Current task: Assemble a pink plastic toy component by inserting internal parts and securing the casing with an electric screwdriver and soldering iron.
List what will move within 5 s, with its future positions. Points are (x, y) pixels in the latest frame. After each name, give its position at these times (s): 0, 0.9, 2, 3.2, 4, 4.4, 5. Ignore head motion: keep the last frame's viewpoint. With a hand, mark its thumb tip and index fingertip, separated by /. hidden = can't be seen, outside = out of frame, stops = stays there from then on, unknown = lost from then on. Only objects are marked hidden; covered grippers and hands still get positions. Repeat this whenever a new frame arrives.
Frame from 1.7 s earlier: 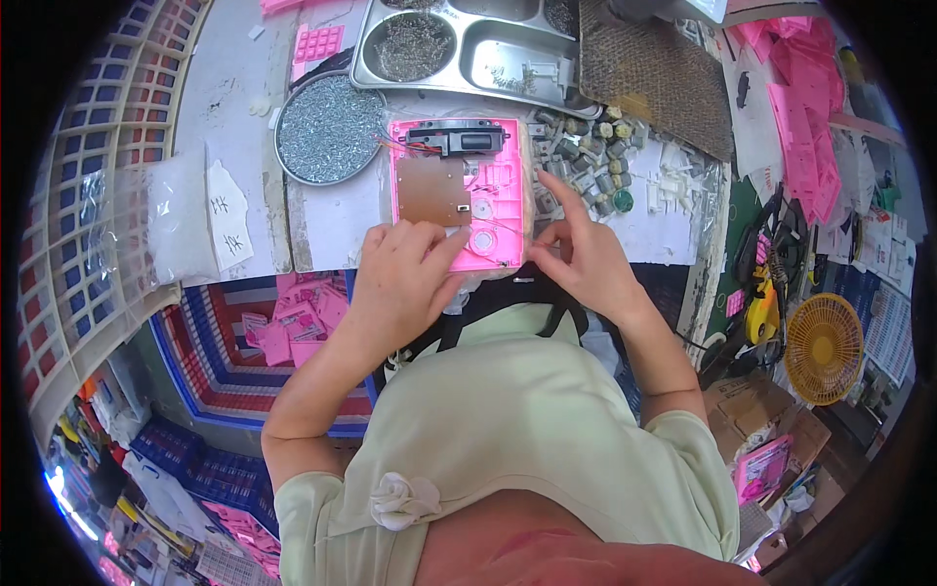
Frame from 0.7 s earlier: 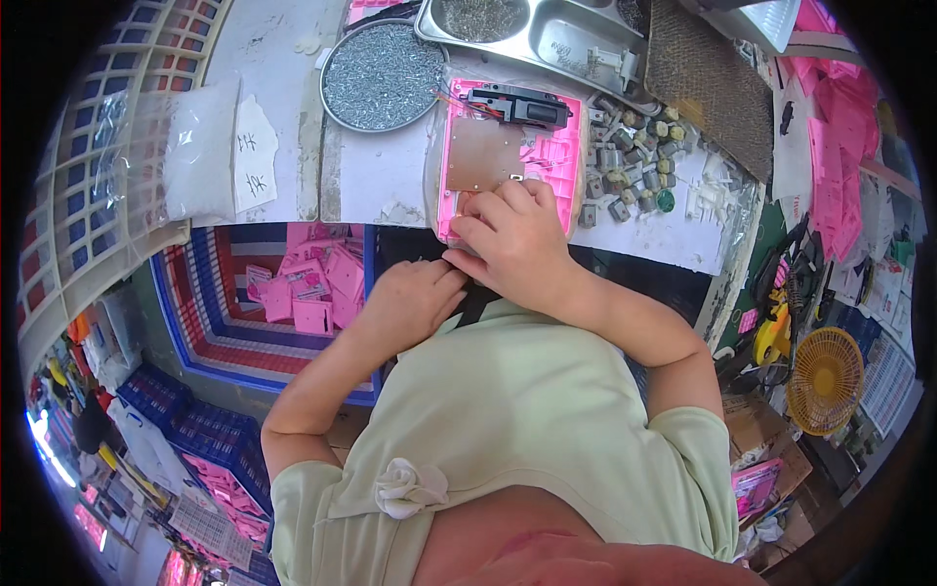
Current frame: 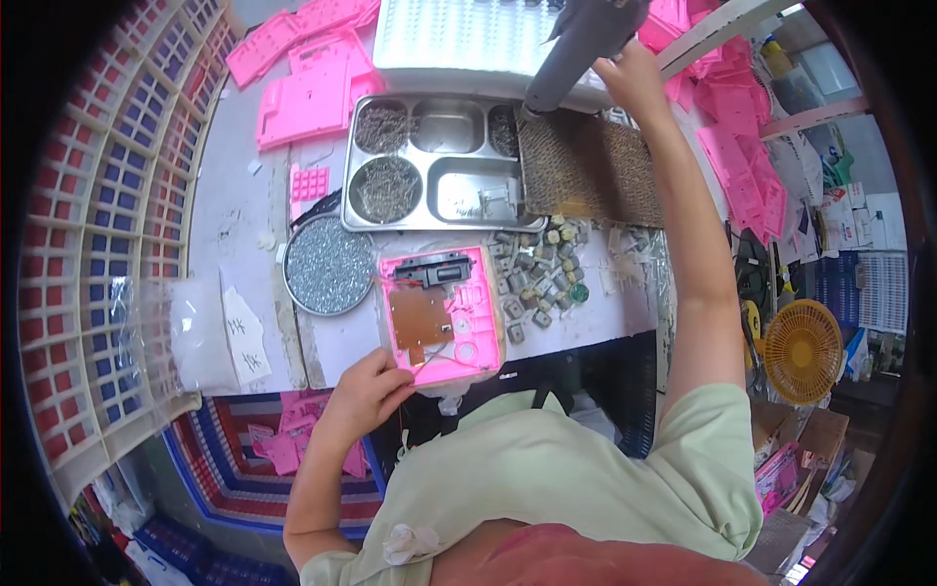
white plastic latch: hidden hidden hidden (615, 279) (520, 322) (477, 361) (534, 332)
small metal spring: hidden hidden hidden hidden (468, 311) (456, 359) (450, 336)
left hand: (412, 393)/(408, 379) (411, 386)/(407, 374) (414, 388)/(408, 376) (414, 256)/(415, 249) (458, 309)/(460, 287) (457, 365)/(451, 354) (472, 306)/(465, 296)
right hand: (593, 45)/(597, 43) outside (477, 356)/(478, 344) (614, 287)/(619, 273) (531, 333)/(532, 314) (500, 374)/(492, 364) (547, 342)/(545, 322)

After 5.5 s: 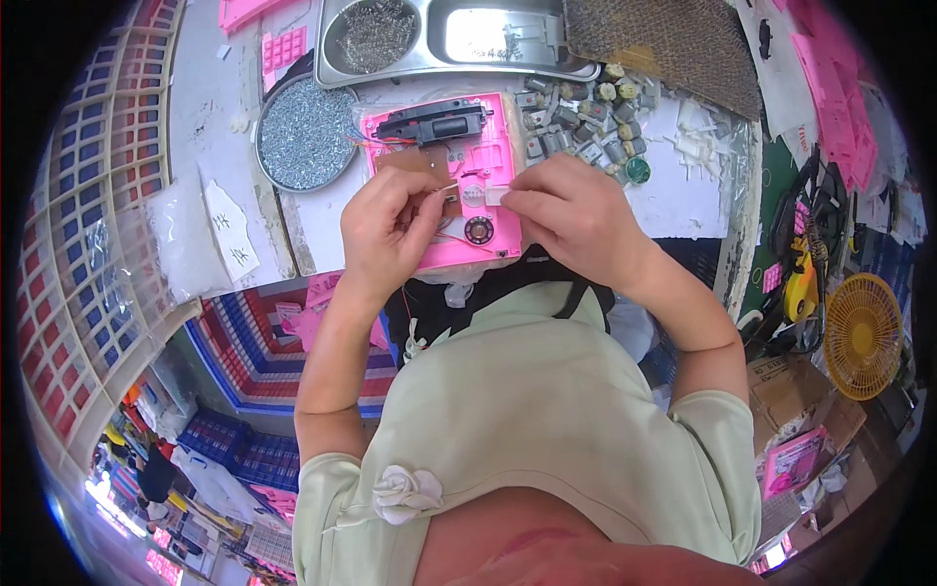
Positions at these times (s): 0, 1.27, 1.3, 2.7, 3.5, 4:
white plastic latch: (493, 195) (472, 192) (472, 194) (489, 197) stops
left hand: (437, 195)/(432, 190) (444, 193)/(437, 188) (443, 194)/(436, 189) outside outside (544, 41)/(543, 32)
right hand: (527, 217)/(511, 201) (506, 217)/(494, 201) (507, 216)/(495, 199) (594, 204)/(586, 147) (600, 204)/(594, 152) (607, 203)/(600, 151)

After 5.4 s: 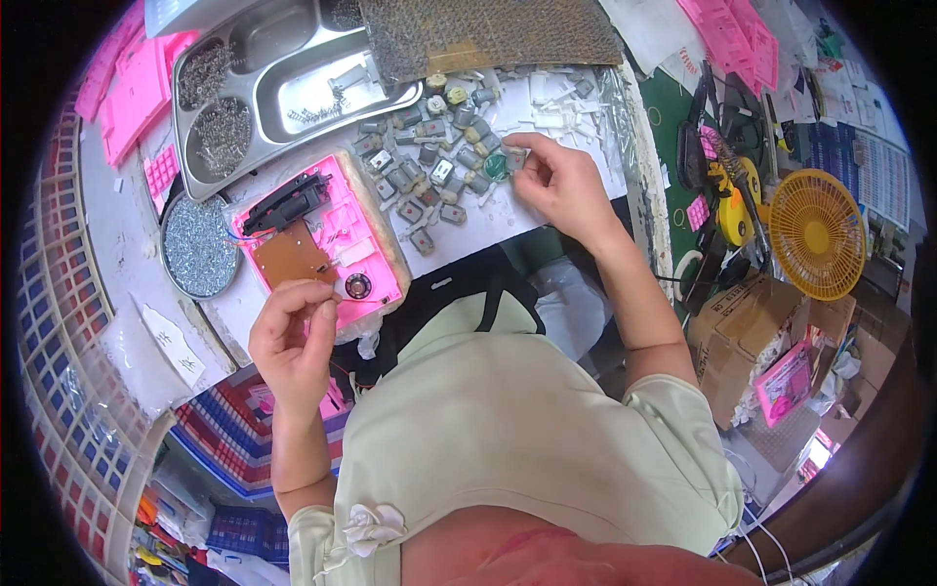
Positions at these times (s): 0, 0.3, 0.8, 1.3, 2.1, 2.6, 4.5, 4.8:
small silver motor: (514, 161) (512, 159) (407, 279) (405, 282) (382, 311) (381, 306) (388, 300) (388, 301)
left hand: (329, 305)/(326, 289) (365, 310)/(369, 300) (393, 304)/(378, 278) (391, 307)/(371, 284) (371, 320)/(358, 314) (368, 313)/(355, 308) (372, 314)/(353, 305) (376, 311)/(352, 325)
right hand: (520, 178)/(509, 144) (516, 173)/(508, 139) (416, 299)/(382, 259) (416, 300)/(389, 261) (402, 320)/(381, 312) (402, 313)/(384, 307) (414, 305)/(394, 301) (411, 308)/(390, 303)

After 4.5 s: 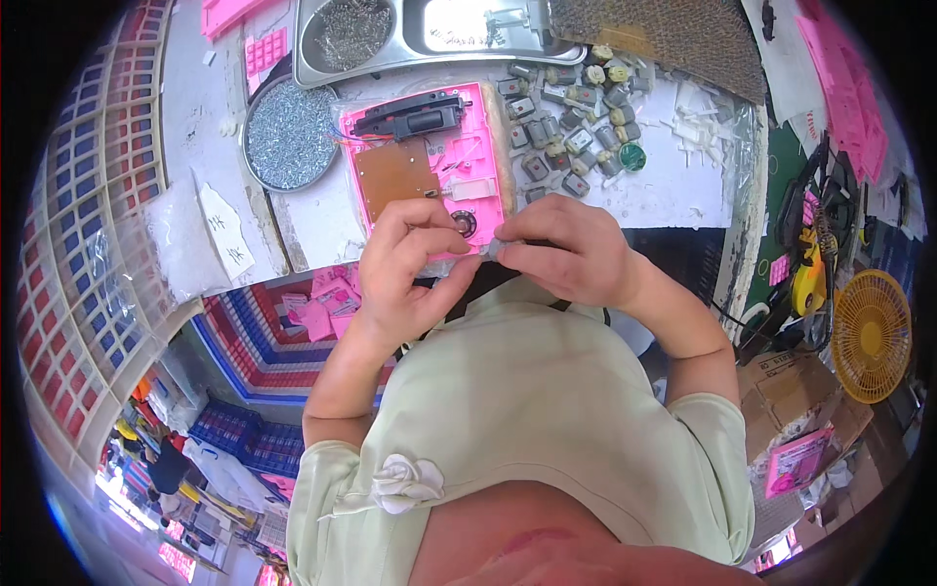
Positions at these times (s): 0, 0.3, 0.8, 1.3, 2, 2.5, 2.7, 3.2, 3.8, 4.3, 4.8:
small silver motor: (493, 249) (494, 249) (490, 256) (494, 254) (528, 182) (474, 151) (474, 146) (475, 145) hidden hidden hidden
left hand: (468, 257)/(457, 241) (473, 255)/(450, 262) (471, 259)/(462, 266) (475, 257)/(450, 270) (474, 166)/(467, 150) (448, 222)/(443, 210) (447, 226)/(445, 210) (363, 159)/(357, 140) (377, 172)/(370, 165) (384, 181)/(371, 158) (348, 167)/(343, 156)
right hand: (515, 262)/(503, 252) (512, 265)/(499, 252) (520, 275)/(498, 263) (523, 271)/(503, 261) (541, 191)/(541, 171) (481, 162)/(482, 135) (482, 160)/(485, 132) (490, 159)/(485, 128) (411, 151)/(404, 141) (455, 158)/(438, 145) (466, 154)/(453, 140)

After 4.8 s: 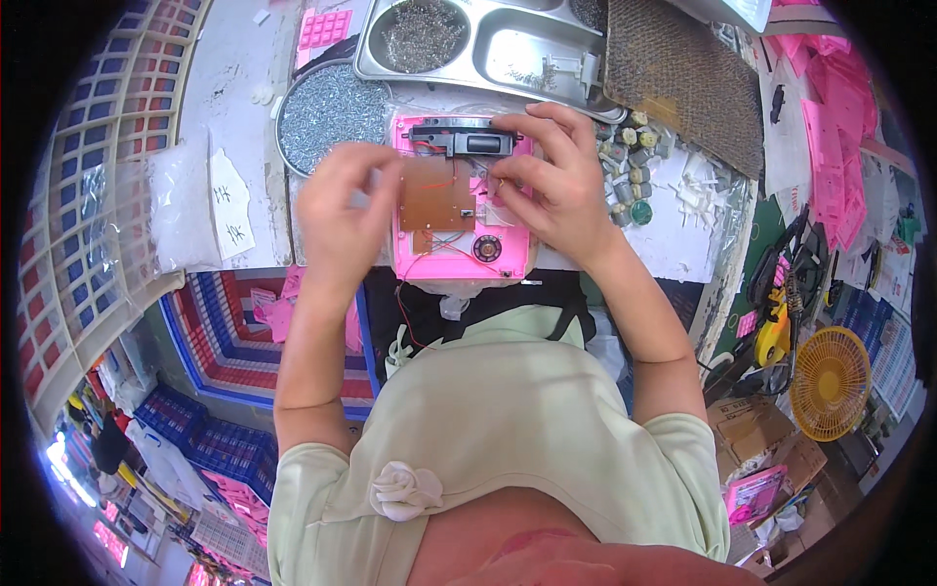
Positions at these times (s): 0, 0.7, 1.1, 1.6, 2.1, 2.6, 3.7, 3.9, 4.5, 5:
black soldering iron: hidden (798, 329) (798, 329) (789, 383) (609, 183) (581, 165) (630, 256) (633, 257) (630, 267) (649, 256)
left hand: (391, 169)/(392, 156) (488, 185)/(490, 173) (458, 177)/(456, 175) (478, 182)/(475, 178) (486, 182)/(483, 178) (486, 186)/(483, 184) (493, 195)/(492, 185) stops
right hand: (504, 183)/(499, 168) (575, 208)/(583, 190) (757, 327)/(762, 315) (793, 385)/(789, 383) (528, 190)/(543, 129) (518, 183)/(535, 130) (575, 270)/(585, 246) (570, 264)/(583, 243) (572, 268)/(579, 248) (588, 257)/(600, 239)

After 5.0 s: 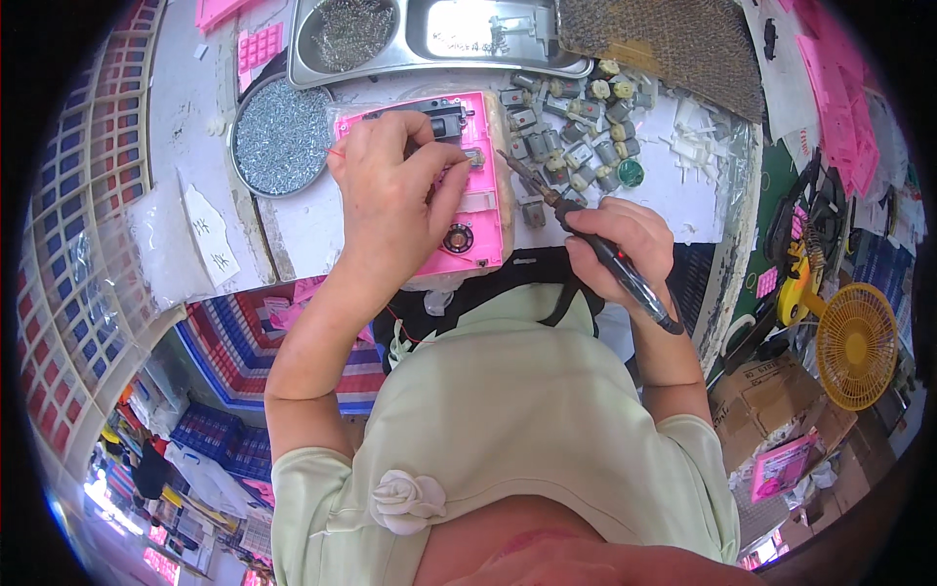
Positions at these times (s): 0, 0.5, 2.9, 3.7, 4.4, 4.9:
black soldering iron: (600, 246) (589, 241) hidden (593, 226) (450, 120) (464, 125)
left hand: (457, 173)/(450, 166) (462, 168)/(454, 165) (465, 163)/(455, 162) (360, 171)/(349, 158) (399, 160)/(398, 152) (398, 151)/(398, 139)

